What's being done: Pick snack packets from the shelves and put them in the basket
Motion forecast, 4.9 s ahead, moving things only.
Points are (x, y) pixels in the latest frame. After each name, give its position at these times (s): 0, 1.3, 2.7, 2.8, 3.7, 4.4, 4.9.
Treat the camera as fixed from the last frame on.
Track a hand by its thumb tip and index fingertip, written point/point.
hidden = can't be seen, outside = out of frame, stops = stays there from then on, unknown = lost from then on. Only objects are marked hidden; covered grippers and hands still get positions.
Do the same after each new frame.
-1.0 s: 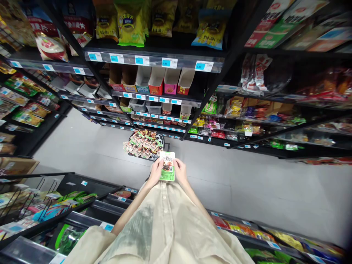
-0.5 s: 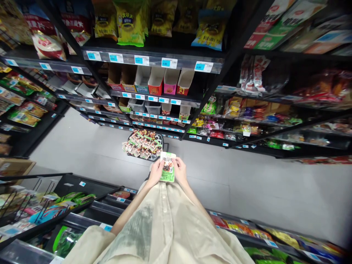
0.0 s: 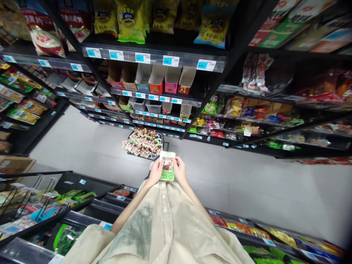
white and green snack packet: (167, 166) (169, 166) (169, 167) (170, 167) (174, 165) (160, 156) (148, 150)
left hand: (163, 160)/(166, 162) (163, 158)/(166, 161) (164, 159)/(166, 163) (166, 161)/(166, 162) (173, 169)/(173, 163) (161, 161)/(159, 154) (147, 155)/(149, 150)
right hand: (173, 158)/(170, 160) (173, 157)/(173, 164) (172, 158)/(175, 168) (174, 158)/(176, 168) (182, 156)/(184, 156) (167, 148)/(167, 152) (155, 144)/(157, 149)

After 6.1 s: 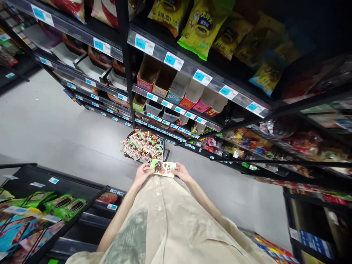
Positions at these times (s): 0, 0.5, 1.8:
white and green snack packet: (163, 168) (203, 141) hidden
left hand: (155, 170)/(151, 167) (176, 152)/(173, 152) (180, 161)/(180, 160)
right hand: (170, 172)/(172, 167) (205, 147)/(199, 144) (201, 129)/(200, 129)

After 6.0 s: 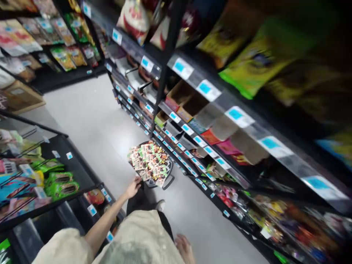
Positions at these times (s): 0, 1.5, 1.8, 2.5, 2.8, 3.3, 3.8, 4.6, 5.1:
white and green snack packet: hidden hidden (169, 239) (166, 246) (163, 245) (165, 250) (164, 249) stops

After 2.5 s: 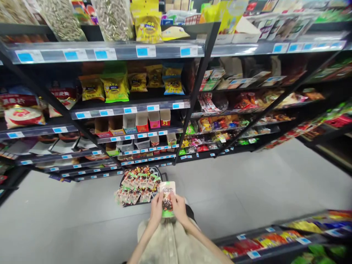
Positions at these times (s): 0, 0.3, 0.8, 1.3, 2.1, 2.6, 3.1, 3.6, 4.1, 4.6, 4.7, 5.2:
left hand: (163, 192)/(165, 199) (160, 193)/(162, 202) (162, 195)/(162, 204) (162, 196)/(163, 206) (162, 196)/(163, 204) (161, 195)/(164, 202) (160, 195)/(163, 206) (160, 195)/(166, 202) (165, 200)/(164, 194) (160, 197)/(163, 201) stops
right hand: (170, 193)/(173, 204) (168, 194)/(171, 205) (172, 195)/(173, 207) (172, 197)/(173, 208) (173, 196)/(173, 208) (172, 196)/(172, 207) (172, 197)/(172, 208) (171, 197)/(171, 208) (174, 194)/(169, 199) (171, 194)/(172, 194) (171, 193)/(171, 201) (171, 194)/(171, 203)

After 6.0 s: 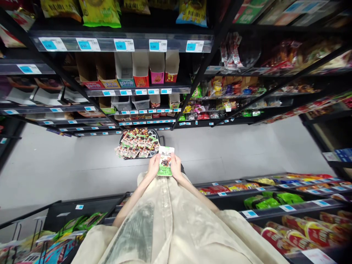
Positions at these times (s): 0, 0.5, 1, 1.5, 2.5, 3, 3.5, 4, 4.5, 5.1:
left hand: (160, 154)/(162, 160) (158, 155)/(161, 160) (158, 154)/(161, 159) (159, 153)/(161, 157) (158, 153)/(160, 159) (157, 154)/(158, 161) (153, 156)/(156, 161) (154, 155)/(155, 162) (153, 153)/(157, 160) (154, 154)/(160, 159)
right hand: (171, 153)/(168, 159) (169, 154)/(168, 162) (170, 153)/(169, 161) (169, 152)/(169, 160) (168, 152)/(169, 162) (167, 152)/(168, 163) stops

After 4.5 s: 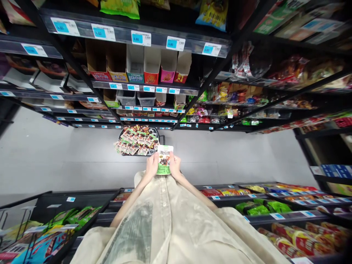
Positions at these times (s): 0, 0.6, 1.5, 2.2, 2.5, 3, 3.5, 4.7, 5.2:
right hand: (170, 152)/(170, 162) (170, 152)/(172, 163) (175, 156)/(176, 166) (171, 155)/(174, 165) (171, 154)/(174, 164) (172, 153)/(171, 162) (172, 154)/(172, 163) (172, 153)/(171, 161) (171, 152)/(170, 161)

